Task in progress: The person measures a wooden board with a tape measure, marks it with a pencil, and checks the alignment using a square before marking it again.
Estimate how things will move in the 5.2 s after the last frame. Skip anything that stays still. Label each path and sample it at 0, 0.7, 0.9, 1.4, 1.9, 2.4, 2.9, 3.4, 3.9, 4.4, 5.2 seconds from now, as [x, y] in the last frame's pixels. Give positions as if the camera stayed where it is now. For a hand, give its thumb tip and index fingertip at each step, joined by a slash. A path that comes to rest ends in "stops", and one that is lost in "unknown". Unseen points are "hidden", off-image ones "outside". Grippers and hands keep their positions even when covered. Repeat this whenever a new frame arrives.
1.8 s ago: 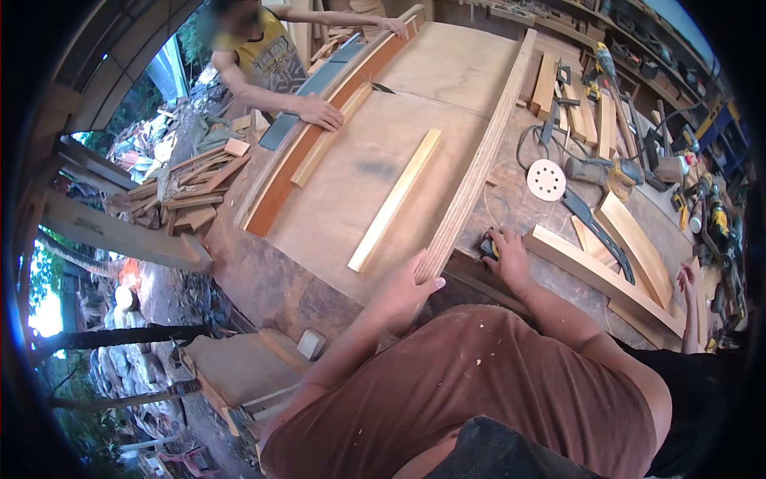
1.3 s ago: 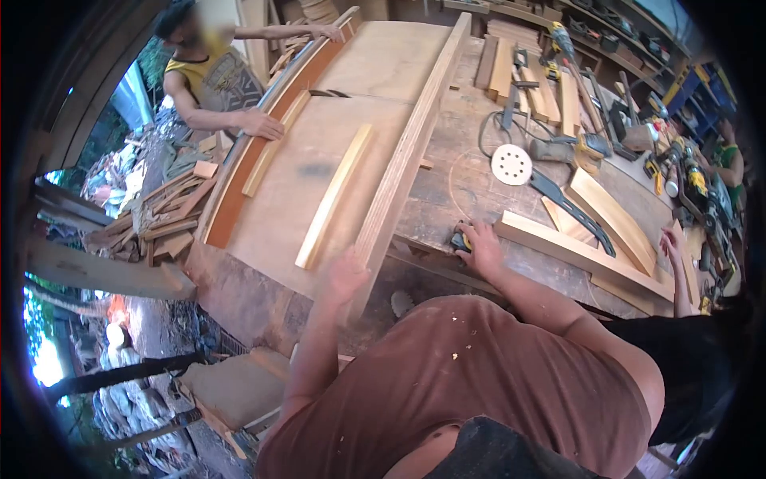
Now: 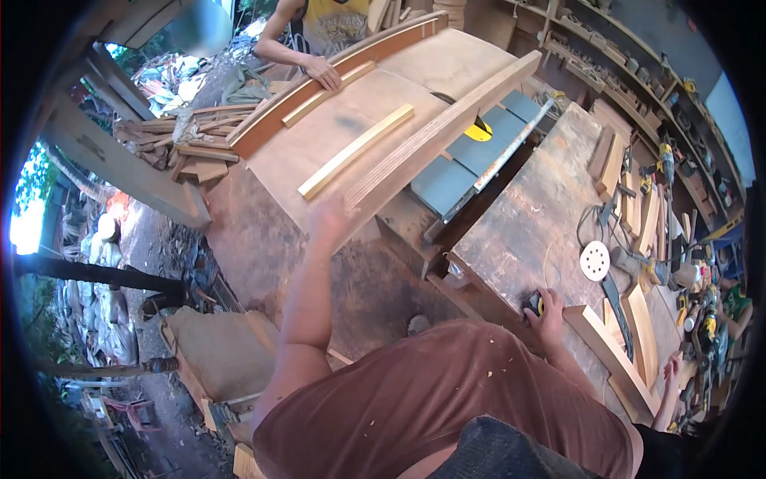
narrow pale wood strip: [356, 150] [356, 150] [366, 140] [357, 148] [314, 148] [306, 127] [323, 98] stops
narrow pale wood strip: [327, 93] [327, 93] [327, 93] [327, 93] [327, 93] [327, 93] [327, 93] [327, 93] [366, 198] [468, 253] [527, 218]
left hand: [357, 208]/[340, 199] [350, 193]/[341, 188] [333, 176]/[324, 173] [317, 191]/[306, 185] [284, 207]/[277, 203] [275, 163]/[268, 158] [272, 107]/[252, 97] [288, 163]/[277, 158] [310, 247]/[299, 237] [415, 296]/[404, 297] [497, 242]/[493, 227]
right hand: [529, 310]/[541, 286] [518, 289]/[530, 266] [518, 289]/[530, 266] [518, 290]/[530, 267] [517, 285]/[528, 263] [512, 283]/[529, 264] [513, 280]/[531, 264] [512, 282]/[531, 267] [512, 267]/[530, 246] [550, 251]/[556, 238] [603, 364]/[625, 356]

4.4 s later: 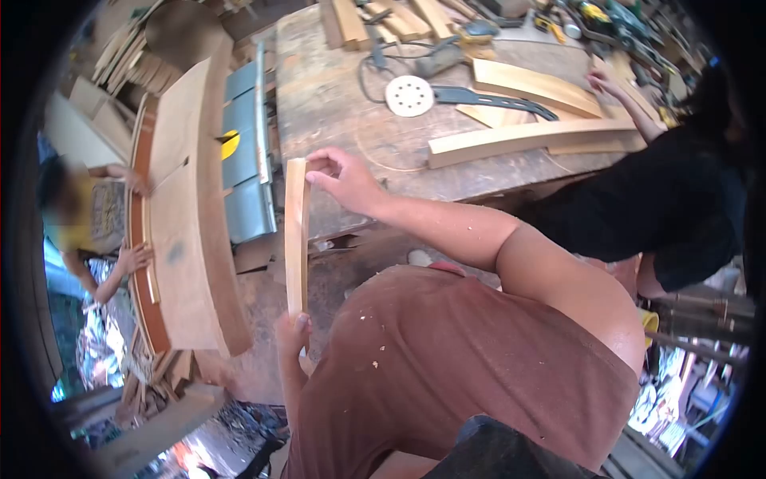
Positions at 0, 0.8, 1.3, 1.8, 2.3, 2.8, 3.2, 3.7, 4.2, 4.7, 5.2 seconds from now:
narrow pale wood strip: [296, 239] [326, 141] [319, 152] [319, 156] [328, 147] [331, 145] stops
yellow and black tape measure: [365, 193] [365, 193] [365, 193] [365, 193] [365, 193] [365, 193] [362, 190] [423, 198] [486, 189] [482, 188] [480, 186]
left hand: [304, 310]/[305, 315] [318, 194]/[302, 190] [319, 209]/[303, 201] [324, 213]/[308, 195] [334, 200]/[320, 184] [337, 196]/[318, 182] [339, 201]/[322, 182] [347, 200]/[328, 180] [346, 201]/[329, 180] [347, 201]/[327, 179] [436, 341]/[470, 317]
right hand: [312, 176]/[309, 158] [520, 156]/[530, 127] [525, 157]/[533, 127] [482, 203]/[488, 171] [459, 225]/[468, 192] [416, 216]/[424, 182] [371, 210]/[355, 184] [426, 210]/[428, 174] [486, 198]/[507, 161] [482, 201]/[498, 164] [479, 200]/[499, 160]

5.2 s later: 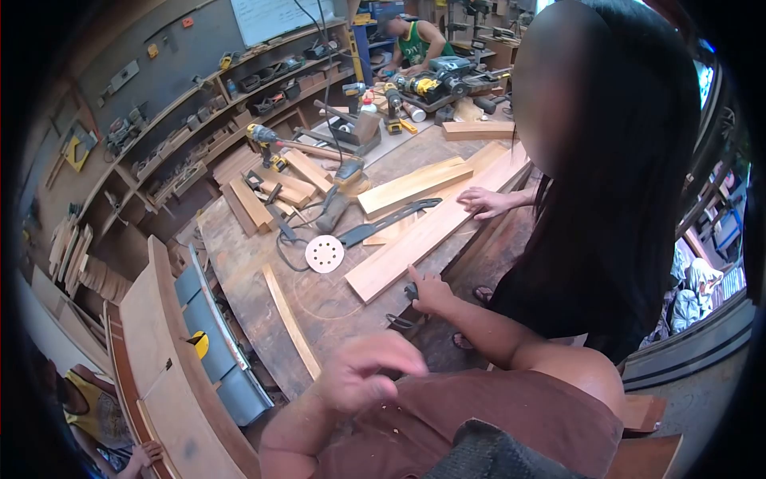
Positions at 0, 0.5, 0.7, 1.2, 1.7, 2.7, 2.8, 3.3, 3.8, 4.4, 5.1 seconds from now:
yellow and black tape measure: [412, 291] [412, 292] [412, 292] [412, 292] [412, 292] [409, 287] [408, 287] [343, 351] [349, 342] stops
left hand: [392, 384]/[411, 366] [441, 470]/[465, 458] [431, 437]/[453, 431] [313, 354]/[296, 338] [325, 363]/[302, 340] [323, 363]/[303, 340] [324, 364]/[304, 340] [325, 360]/[307, 337] [319, 356]/[306, 334] [435, 425]/[447, 408] [405, 428]/[411, 415]
right hand: [415, 301]/[412, 263] [416, 302]/[413, 264] [417, 301]/[414, 263] [415, 301]/[413, 264] [416, 302]/[414, 265] [416, 300]/[409, 265] [415, 300]/[409, 264] [356, 351]/[331, 322] [533, 424]/[543, 412] outside [615, 450]/[623, 445]

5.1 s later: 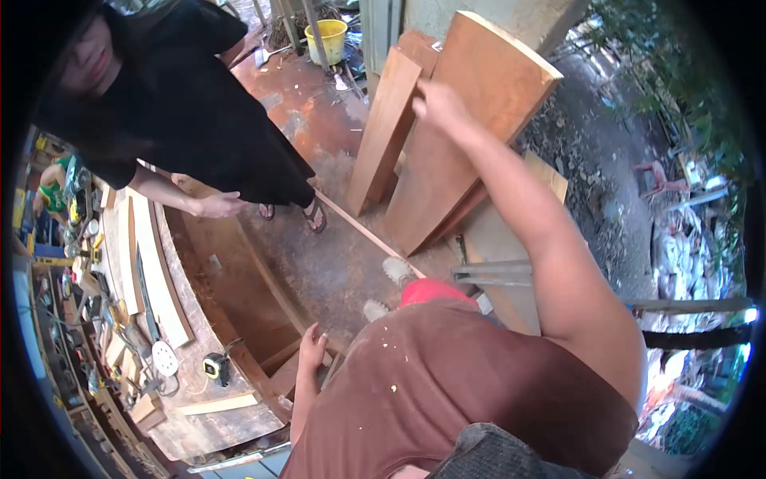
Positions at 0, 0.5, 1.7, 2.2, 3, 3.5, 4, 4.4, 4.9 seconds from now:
yellow and black tape measure: [215, 366] [215, 366] [215, 366] [215, 366] [215, 366] [215, 366] [215, 366] [215, 366] [197, 346]
narrow reddish-brown board: [405, 114] [406, 110] [366, 151] [339, 176] [415, 125] [461, 99] [402, 208] [459, 393] [459, 393]
narrow reddish-brown board: [382, 129] [382, 129] [396, 89] [379, 114] [391, 147] stops
left hand: [324, 330]/[314, 319] [346, 255]/[334, 239] [415, 56]/[391, 20] [342, 122]/[328, 108] [361, 241]/[348, 244] [381, 223]/[372, 224] [369, 326]/[353, 319] [350, 362]/[333, 352] [331, 470]/[314, 460]
right hand: [420, 104]/[423, 92] [395, 50]/[407, 40] [389, 161]/[383, 119] [359, 148]/[352, 113] [393, 123]/[387, 104] [423, 117]/[424, 90] [428, 124]/[405, 89] [273, 289]/[242, 290] [207, 349]/[182, 344]

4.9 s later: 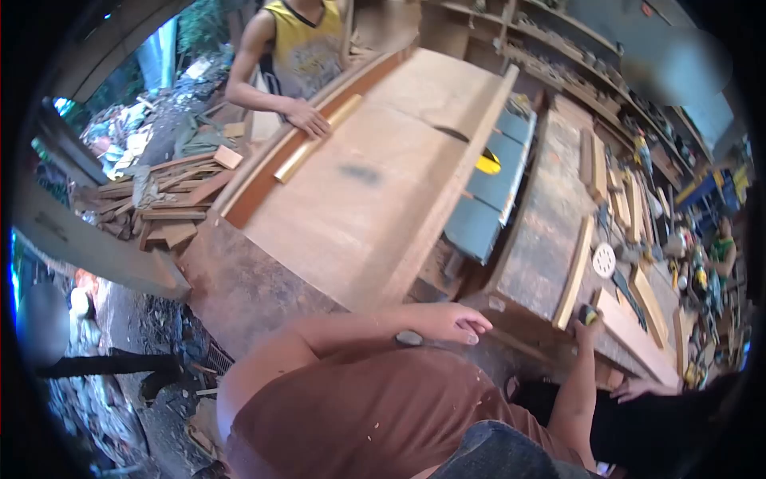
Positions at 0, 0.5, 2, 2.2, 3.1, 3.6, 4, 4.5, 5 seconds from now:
yellow and black tape measure: [586, 315] [473, 293] [600, 291] [478, 285] [312, 263] [296, 255] [272, 255] [256, 259] [259, 281]
left hand: [474, 339]/[487, 325] [462, 264]/[473, 270] [327, 272]/[333, 260] [339, 254]/[348, 251] [314, 212]/[324, 217] [311, 207]/[319, 217] [288, 208]/[291, 222] [276, 216]/[276, 229] [274, 234]/[274, 246]
right hand: [578, 319]/[598, 307] [480, 322]/[497, 277] [626, 278]/[609, 270] [501, 266]/[496, 255] [296, 247]/[316, 236] [276, 244]/[302, 227] [305, 253]/[323, 233] [515, 219]/[516, 217] [608, 220]/[608, 223]

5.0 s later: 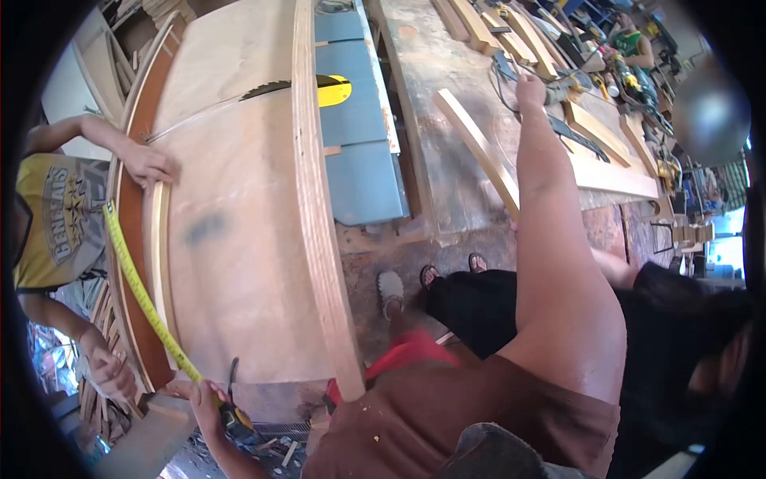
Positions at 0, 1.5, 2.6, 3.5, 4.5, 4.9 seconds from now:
yellow and black tape measure: [237, 423] [201, 405] [204, 406] [206, 412] [205, 422] [205, 421]
white pencil: hidden [196, 260] [162, 237] [148, 298] [164, 287] [164, 290]
left hand: [201, 376]/[212, 383] [188, 367]/[193, 375] [174, 366]/[180, 372] [178, 373]/[183, 377] [182, 380]/[182, 381] [183, 381]/[182, 377]
right hand: [519, 72]/[519, 74] [188, 264]/[198, 259] [162, 250]/[173, 254] [141, 310]/[148, 312] [168, 306]/[166, 305] [165, 311]/[165, 307]

